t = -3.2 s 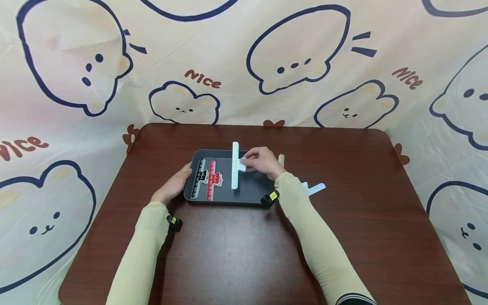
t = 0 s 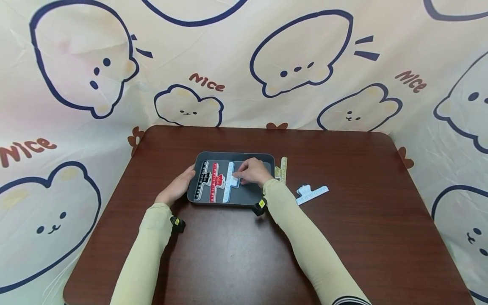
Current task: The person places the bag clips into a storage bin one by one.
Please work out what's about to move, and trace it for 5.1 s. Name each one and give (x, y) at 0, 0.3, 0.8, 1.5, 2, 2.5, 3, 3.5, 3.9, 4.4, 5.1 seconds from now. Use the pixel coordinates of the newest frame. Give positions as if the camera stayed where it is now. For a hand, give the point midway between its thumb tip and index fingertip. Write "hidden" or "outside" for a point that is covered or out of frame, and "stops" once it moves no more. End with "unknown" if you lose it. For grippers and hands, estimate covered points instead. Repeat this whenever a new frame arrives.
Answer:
yellow bag clip: (282, 172) (282, 172) (282, 172) (283, 174) (284, 176) (286, 174) (289, 151) (290, 143) (293, 146) stops
right hand: (230, 175) (233, 172) (259, 164) (274, 172) (270, 175) (274, 169) (283, 147) (288, 144) stops

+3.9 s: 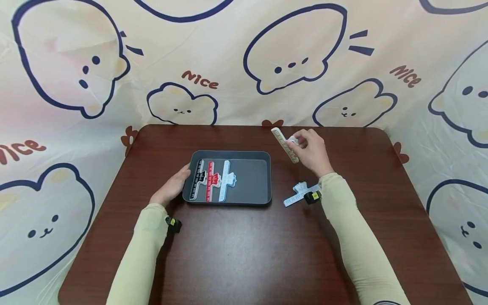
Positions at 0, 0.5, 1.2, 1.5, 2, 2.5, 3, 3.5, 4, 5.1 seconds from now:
yellow bag clip: (286, 145) (288, 146) (286, 146) (286, 147) (286, 150) (285, 152) (280, 156) (270, 162) (259, 167) (247, 173)
right hand: (285, 141) (287, 142) (285, 142) (286, 142) (284, 145) (283, 148) (278, 152) (268, 158) (259, 163) (247, 169)

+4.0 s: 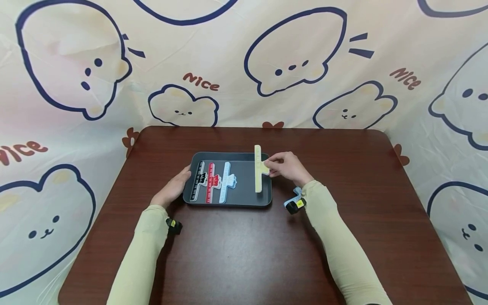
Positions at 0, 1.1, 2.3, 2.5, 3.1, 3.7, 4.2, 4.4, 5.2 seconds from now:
yellow bag clip: (259, 169) (248, 175) (244, 180) stops
right hand: (260, 164) (247, 171) (243, 176) (242, 176) (240, 178) (242, 180) (243, 179) (243, 179) (259, 170)

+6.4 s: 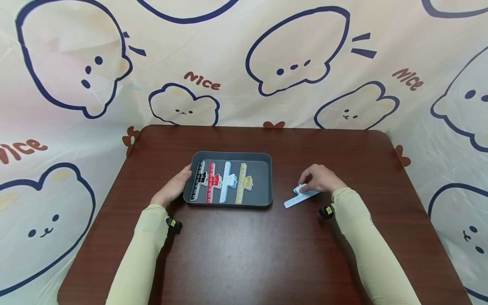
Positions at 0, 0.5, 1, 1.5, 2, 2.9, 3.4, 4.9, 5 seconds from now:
light blue bag clip: (303, 195) (302, 188) (304, 178) (304, 174) (303, 171) (301, 167) (301, 167) (289, 168) (287, 169)
right hand: (295, 190) (298, 186) (300, 176) (300, 167) (300, 164) (302, 162) (301, 163) (290, 164) (287, 165)

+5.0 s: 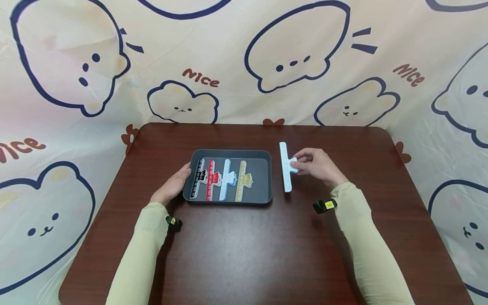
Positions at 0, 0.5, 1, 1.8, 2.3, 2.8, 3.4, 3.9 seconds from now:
light blue bag clip: (287, 167) (273, 168) (266, 172) (262, 176) (260, 178) stops
right hand: (287, 163) (274, 164) (265, 167) (260, 171) (256, 173) (255, 174) (260, 173) (266, 173)

